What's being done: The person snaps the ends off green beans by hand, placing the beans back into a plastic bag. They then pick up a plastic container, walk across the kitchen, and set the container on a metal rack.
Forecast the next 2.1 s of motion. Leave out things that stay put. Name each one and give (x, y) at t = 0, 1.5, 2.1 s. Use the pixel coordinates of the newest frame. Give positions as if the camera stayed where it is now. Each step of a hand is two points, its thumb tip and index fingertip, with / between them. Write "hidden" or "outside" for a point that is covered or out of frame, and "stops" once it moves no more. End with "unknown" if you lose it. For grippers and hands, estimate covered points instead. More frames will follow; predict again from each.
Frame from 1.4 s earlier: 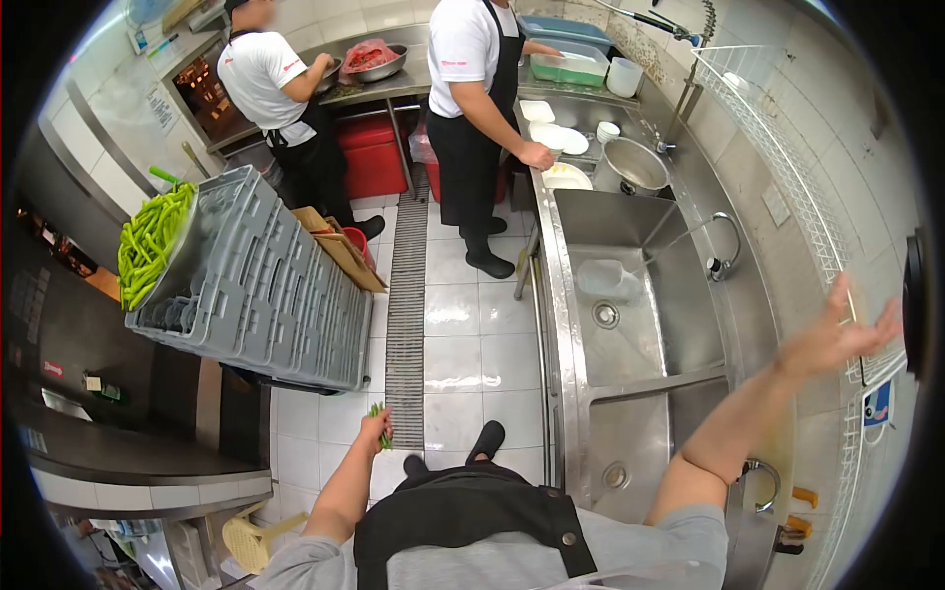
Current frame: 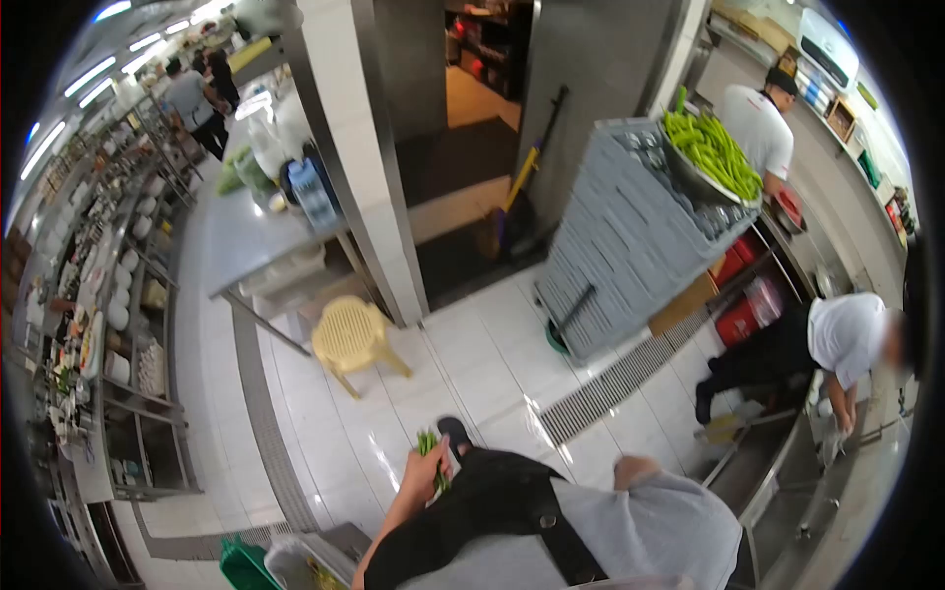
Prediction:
bunch of green beans: (433, 459) (174, 397) (138, 353)
yellow plastic stool: (350, 335) (298, 326) (226, 277)
left hand: (444, 438)/(440, 459) (173, 382)/(179, 386) (139, 344)/(140, 343)
right hand: (606, 466)/(614, 463) (290, 341)/(294, 339) (198, 252)/(201, 235)

